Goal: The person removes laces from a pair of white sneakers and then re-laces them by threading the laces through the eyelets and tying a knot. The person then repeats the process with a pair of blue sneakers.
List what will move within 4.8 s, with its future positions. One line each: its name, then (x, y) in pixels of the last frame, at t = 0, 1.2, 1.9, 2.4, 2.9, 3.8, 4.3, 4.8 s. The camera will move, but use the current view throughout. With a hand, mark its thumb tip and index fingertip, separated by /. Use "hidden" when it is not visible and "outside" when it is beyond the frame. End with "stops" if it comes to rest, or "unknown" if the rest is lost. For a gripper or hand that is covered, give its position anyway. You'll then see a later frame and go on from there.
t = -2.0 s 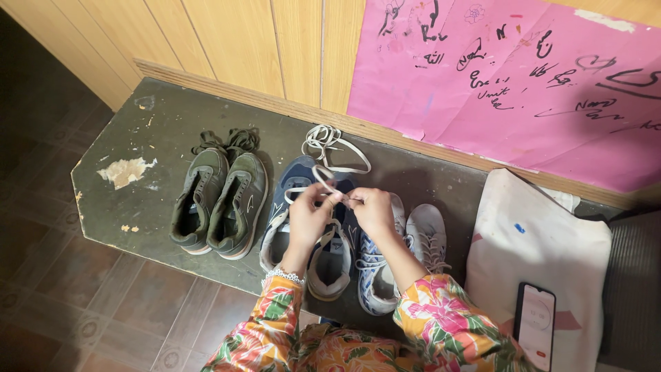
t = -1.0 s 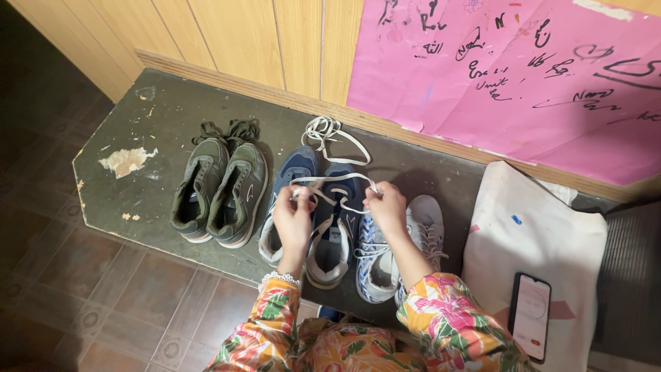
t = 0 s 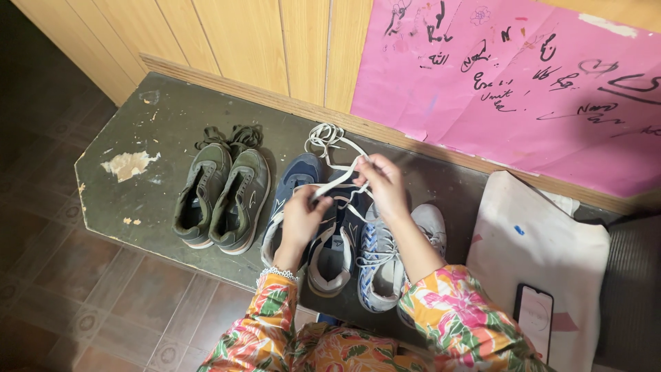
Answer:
white shoelace: (339, 184) (344, 194) (359, 191) (360, 192) (337, 190) (343, 190) stops
left hand: (329, 201)/(320, 194) (337, 193)/(348, 200) (341, 221)/(342, 201) (337, 203)/(334, 198) (329, 195)/(325, 193) (335, 199)/(327, 195) (341, 219)/(344, 207) (346, 212)/(346, 206)
right hand: (362, 160)/(356, 168) (356, 166)/(352, 159) (370, 147)/(365, 144) (373, 152)/(368, 151) (339, 210)/(352, 203) (360, 206)/(366, 207) (359, 195)/(363, 190) (359, 187)/(361, 183)

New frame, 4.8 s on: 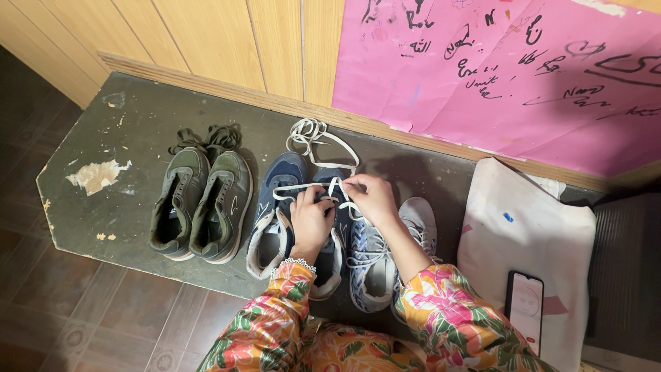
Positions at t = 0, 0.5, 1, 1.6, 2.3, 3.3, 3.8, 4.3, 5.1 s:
left hand: (333, 212)/(333, 206) (328, 208)/(328, 202) (330, 212)/(331, 205) (327, 202)/(329, 196) (321, 205)/(325, 205) (330, 216)/(326, 211) (329, 209)/(327, 207) (312, 193)/(298, 188) (305, 196)/(306, 192)
right hand: (345, 186)/(346, 181) (351, 187)/(354, 180) (331, 216)/(340, 208) (339, 214)/(347, 207) (342, 215)/(350, 207) (339, 215)/(348, 209) (340, 215)/(349, 209) (340, 215)/(347, 201) (341, 213)/(349, 199)

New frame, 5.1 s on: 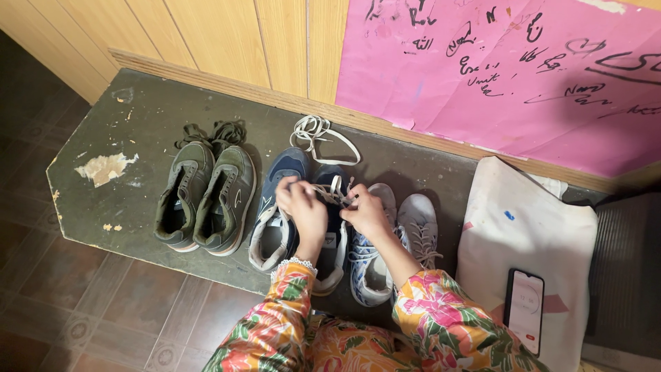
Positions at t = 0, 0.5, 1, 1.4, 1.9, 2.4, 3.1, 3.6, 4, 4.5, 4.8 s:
white shoelace: (328, 191) (318, 192) (320, 188) (326, 193) (325, 186) (341, 197) (329, 196) (324, 195) stops
left hand: (308, 194)/(309, 190) (287, 173)/(271, 170) (329, 208)/(329, 203) (321, 199)/(321, 197) (323, 190)/(323, 187) (330, 214)/(323, 207) (312, 206)/(317, 198) (311, 205)/(316, 198) (311, 205)/(316, 197) (310, 208)/(312, 201) (320, 201)/(316, 199)
right hand: (343, 212)/(351, 198) (338, 216)/(338, 201) (340, 214)/(340, 201) (340, 215)/(340, 200) (329, 197)/(323, 192) (380, 160)/(365, 163) (350, 215)/(347, 210) (326, 211)/(330, 208) (329, 205)/(338, 199) (325, 203)/(337, 202) (327, 212)/(332, 198)

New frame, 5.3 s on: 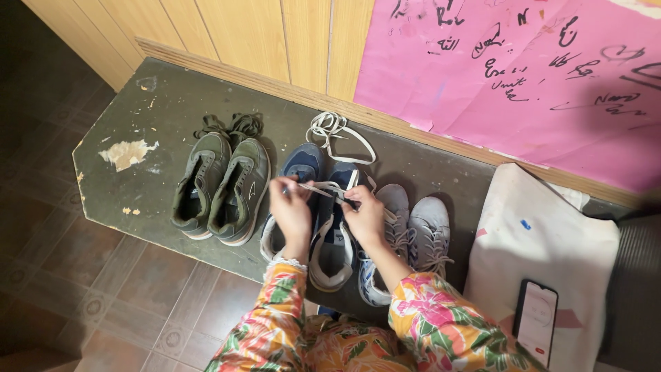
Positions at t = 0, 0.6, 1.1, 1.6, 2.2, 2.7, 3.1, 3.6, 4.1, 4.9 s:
white shoelace: (324, 189) (322, 189) (337, 190) (292, 193) (300, 187) (305, 188) (321, 198) (325, 197) (340, 193) (323, 180)
left hand: (294, 184)/(294, 185) (300, 197)/(293, 183) (315, 195)/(315, 189) (206, 193)/(208, 191) (325, 203)/(322, 194) (291, 184)/(289, 185) (300, 191)/(296, 183) (322, 196)/(323, 191) (357, 207)/(350, 174) (290, 171)/(275, 152)
right hand: (344, 202)/(349, 194) (343, 205)/(341, 201) (334, 216)/(330, 207) (335, 219)/(332, 210) (337, 218)/(333, 208) (338, 218)/(333, 210) (367, 209)/(374, 196) (368, 212)/(371, 202) (366, 178)/(362, 170) (386, 168)/(391, 168)

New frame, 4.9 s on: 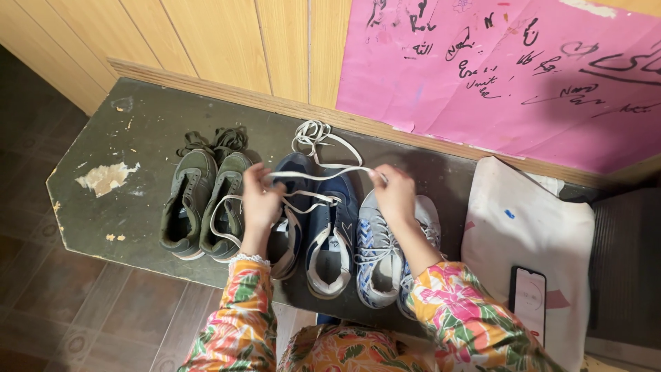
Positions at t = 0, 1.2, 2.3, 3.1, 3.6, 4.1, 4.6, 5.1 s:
white shoelace: (310, 188) (294, 191) (288, 191) (286, 191) (284, 191) (285, 192) (322, 195) (321, 183)
left hand: (278, 181)/(261, 164) (329, 188)/(335, 199) (331, 207)/(329, 202) (333, 207)/(328, 205) (332, 207)/(330, 205) (342, 208)/(334, 206) (337, 207)/(331, 201) (347, 195)/(339, 197)
right hand: (370, 172)/(374, 173) (332, 195)/(332, 181) (345, 212)/(344, 208) (347, 213)/(344, 209) (347, 211)/(343, 209) (351, 202)/(349, 201) (415, 145)/(415, 146) (369, 170)/(374, 157)

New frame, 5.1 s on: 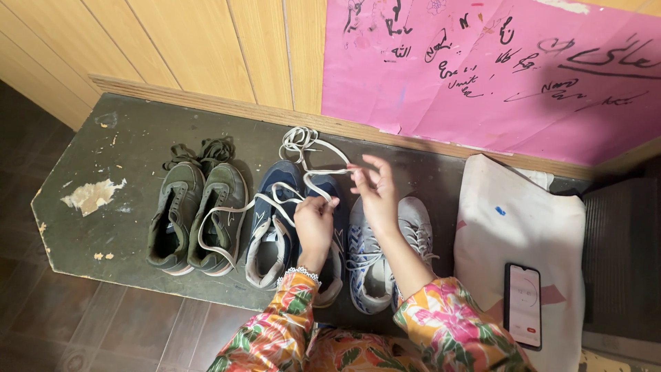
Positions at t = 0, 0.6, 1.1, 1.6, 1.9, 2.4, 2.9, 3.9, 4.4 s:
white shoelace: (310, 189) (314, 183) (320, 187) (318, 184) (327, 201) (325, 183) (316, 200) (317, 212) (319, 209)
left hand: (337, 200)/(329, 202) (318, 187)/(311, 172) (335, 201)/(333, 198) (333, 189)/(333, 185) (321, 217)/(315, 212) (319, 229)/(312, 220) (307, 220)/(308, 216) stops
right hand: (357, 174)/(363, 160) (347, 189)/(341, 186) (345, 182)/(345, 165) (338, 197)/(335, 192) (344, 183)/(343, 182) (351, 144)/(346, 148) (324, 195)/(317, 200) (335, 195)/(344, 194) (338, 191)/(334, 186)

